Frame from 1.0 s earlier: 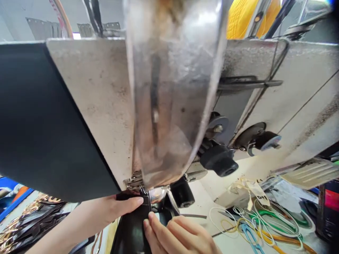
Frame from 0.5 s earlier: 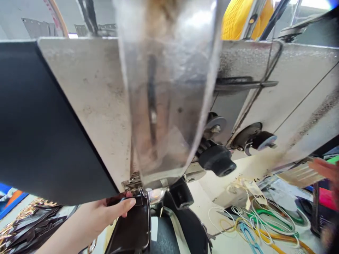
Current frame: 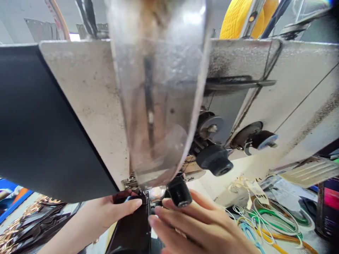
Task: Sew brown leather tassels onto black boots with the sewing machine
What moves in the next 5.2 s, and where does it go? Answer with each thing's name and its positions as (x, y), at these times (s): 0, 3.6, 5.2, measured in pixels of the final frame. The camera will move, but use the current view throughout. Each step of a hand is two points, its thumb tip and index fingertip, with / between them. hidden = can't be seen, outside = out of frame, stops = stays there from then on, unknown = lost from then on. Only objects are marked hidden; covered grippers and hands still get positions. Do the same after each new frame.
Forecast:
black leather boot piece: (132, 227) (143, 232) (142, 231)
left hand: (142, 196)/(143, 192) (135, 231)/(144, 207) (137, 206)/(140, 201)
right hand: (163, 224)/(153, 230) (143, 218)/(146, 210) (152, 201)/(149, 209)

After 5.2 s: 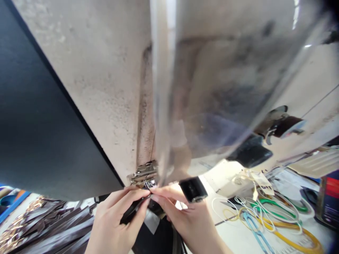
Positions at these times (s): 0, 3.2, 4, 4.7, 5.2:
black leather boot piece: (148, 224) (143, 210) (140, 211) (150, 222) (147, 216)
right hand: (158, 195)/(154, 203) (150, 226)/(151, 215) (154, 225)/(156, 217) (170, 241)/(155, 241) (161, 220)/(160, 209)

